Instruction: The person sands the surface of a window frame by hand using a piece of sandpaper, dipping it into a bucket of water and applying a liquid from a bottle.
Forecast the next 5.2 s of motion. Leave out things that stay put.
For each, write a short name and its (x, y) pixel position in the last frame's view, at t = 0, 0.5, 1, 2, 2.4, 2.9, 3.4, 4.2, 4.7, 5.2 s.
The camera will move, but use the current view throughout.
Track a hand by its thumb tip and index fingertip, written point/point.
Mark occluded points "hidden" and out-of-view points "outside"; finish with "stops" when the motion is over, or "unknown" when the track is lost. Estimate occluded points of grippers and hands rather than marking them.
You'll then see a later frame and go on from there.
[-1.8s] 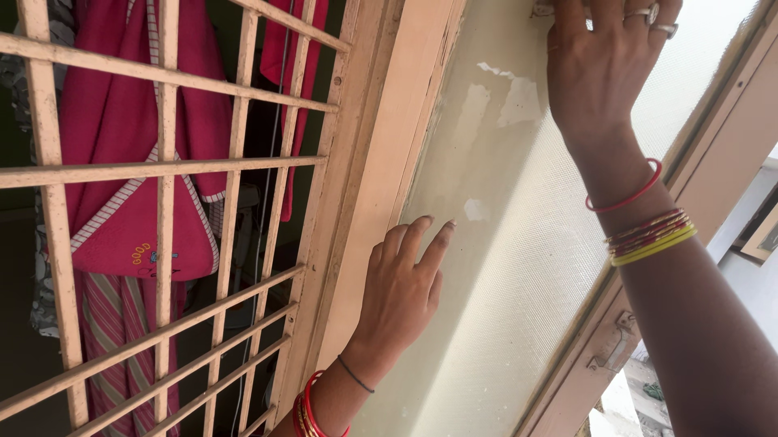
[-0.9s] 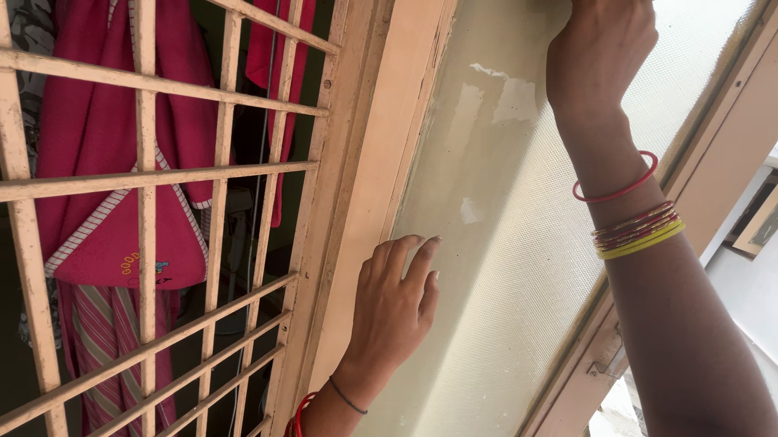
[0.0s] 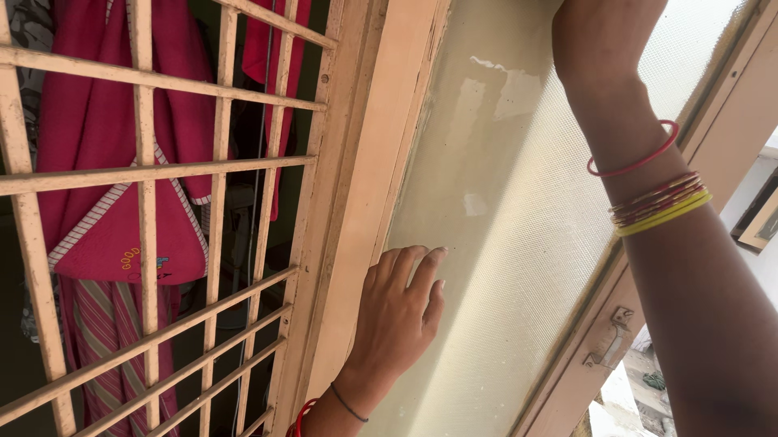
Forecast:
folded piece of sandpaper: hidden (554, 10) (536, 65) (494, 147) (481, 175) (468, 204) (457, 234) (449, 274) (436, 299) (424, 320)
left hand: (438, 282)/(439, 250) (438, 285)/(436, 254) (436, 293)/(434, 262) (418, 316)/(416, 286) (408, 325)/(405, 295) (395, 334)/(394, 304) (389, 346)/(387, 315) (387, 367)/(385, 335) (383, 379)/(381, 348) (378, 389)/(377, 358)

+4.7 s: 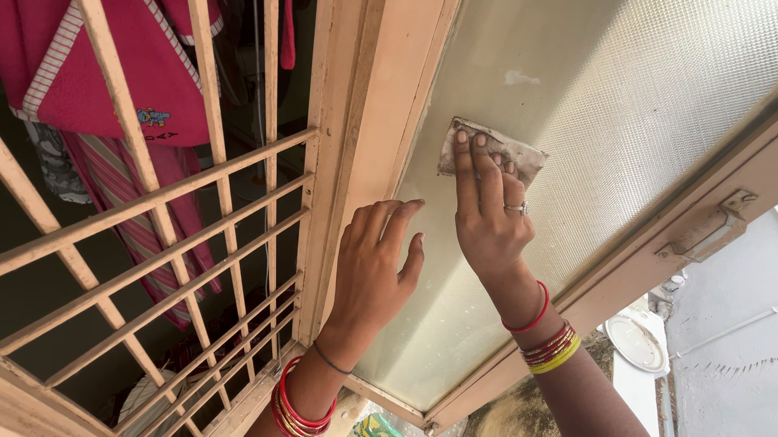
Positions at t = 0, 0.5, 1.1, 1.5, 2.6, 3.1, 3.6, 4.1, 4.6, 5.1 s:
folded piece of sandpaper: (492, 152) (470, 178) (449, 214) (442, 234) (425, 290) (417, 309) (410, 338) (404, 357) (398, 367) (391, 369)
left hand: (416, 236)/(417, 204) (409, 247)/(410, 215) (398, 254)/(397, 222) (397, 258)/(394, 228) (395, 294)/(390, 267) (385, 310)/(378, 284) (376, 325)/(370, 300) (371, 331)/(365, 307) (360, 337)/(354, 314) (355, 342)/(348, 319)
right hand: (486, 161)/(468, 134) (476, 182)/(449, 160) (456, 222)/(432, 199) (442, 245)/(423, 221) (426, 307)/(406, 284) (418, 327)/(398, 304) (411, 354)/(395, 334) (404, 372)/(390, 354) (400, 382)/(386, 363) (397, 385)/(382, 367)

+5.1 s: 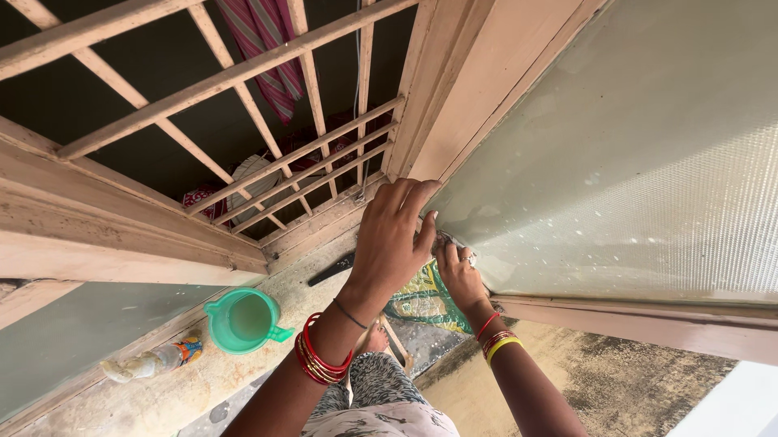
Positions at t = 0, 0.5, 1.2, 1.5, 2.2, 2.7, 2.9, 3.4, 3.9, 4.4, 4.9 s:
folded piece of sandpaper: (453, 244) (447, 245) (375, 272) (334, 274) (256, 299) (236, 297) (242, 293) (242, 291) (242, 290) (243, 289) (253, 290)
left hand: (430, 212)/(434, 183) (411, 228)/(411, 199) (307, 303)/(305, 289) (259, 328)/(253, 316) (198, 370)/(189, 359) (183, 387)/(173, 376) (178, 392)/(167, 381) (177, 399)/(166, 389) (174, 401)/(164, 390) (181, 392)/(171, 380) (185, 387)/(177, 376)
right hand: (453, 260)/(446, 238) (447, 264)/(441, 238) (390, 265)/(383, 260) (346, 262)/(338, 263) (254, 296)/(255, 276) (247, 299)/(240, 288) (256, 301)/(245, 281) (250, 302)/(241, 277) (258, 292)/(240, 268) (232, 294)/(250, 285) (241, 295)/(253, 282)

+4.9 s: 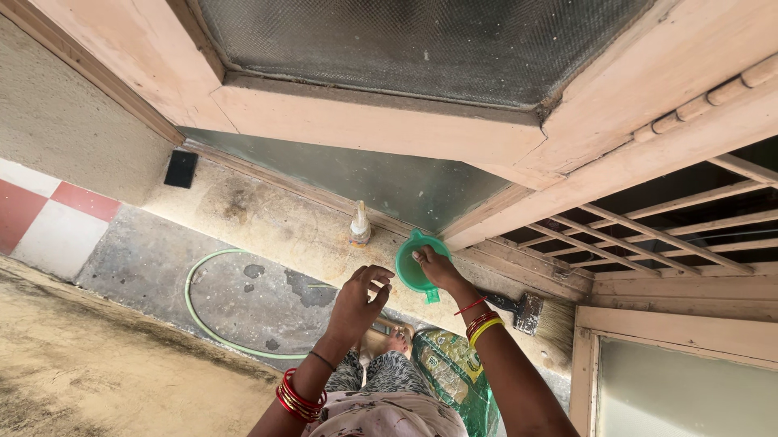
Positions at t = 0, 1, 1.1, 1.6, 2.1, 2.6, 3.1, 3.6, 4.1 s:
folded piece of sandpaper: (418, 256) (417, 255) (418, 255) (416, 264) (428, 272) (499, 287) (700, 379) outside hidden
left hand: (387, 287)/(389, 275) (390, 286)/(394, 272) (389, 285)/(395, 272) (392, 287)/(398, 275) (426, 279)/(414, 262) (499, 286)/(493, 281) (674, 386)/(685, 373) outside unknown
right hand: (414, 252)/(420, 250) (414, 255)/(419, 260) (414, 255)/(419, 262) (418, 247)/(405, 253) (447, 258)/(430, 256) (532, 307)/(534, 294) outside outside unknown

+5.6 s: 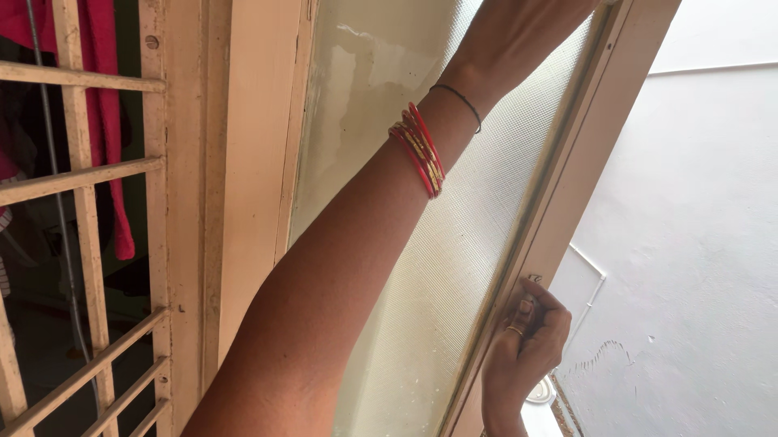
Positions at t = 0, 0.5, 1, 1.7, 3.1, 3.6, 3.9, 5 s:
folded piece of sandpaper: hidden hidden hidden (551, 72) (492, 198) (474, 229) (466, 255) (436, 330)
right hand: (531, 308)/(526, 291) (544, 299)/(536, 286) (552, 299)/(531, 281) (553, 307)/(533, 285) (546, 324)/(555, 315) (540, 329)/(547, 325) (539, 328)/(548, 325) (531, 337)/(538, 335)

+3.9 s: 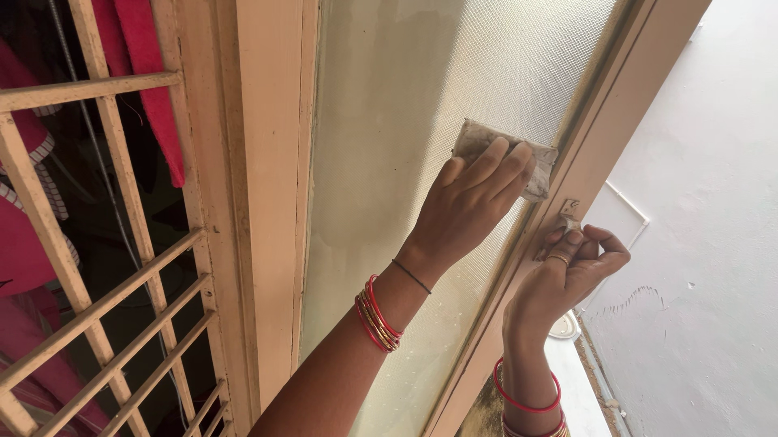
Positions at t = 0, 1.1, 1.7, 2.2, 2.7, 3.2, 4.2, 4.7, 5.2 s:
folded piece of sandpaper: (506, 158) (466, 236) (460, 264) (457, 287) (449, 312) (443, 331) (423, 357) (415, 374) (404, 393)
left hand: (508, 185)/(527, 158) (473, 256)/(484, 237) (468, 282)/(473, 271) (463, 306)/(466, 302) (455, 331)/(460, 324) (453, 351)/(458, 338) (430, 385)/(432, 373) (419, 399)/(422, 385) (407, 421)/(410, 406)
right hand: (576, 235)/(587, 231) (567, 244)/(575, 241) (569, 242)/(575, 241) (575, 242)/(578, 241) (562, 249)/(565, 245) (546, 286)/(563, 258) (440, 387)/(441, 360) (432, 399)/(431, 376) (420, 415)/(418, 396)

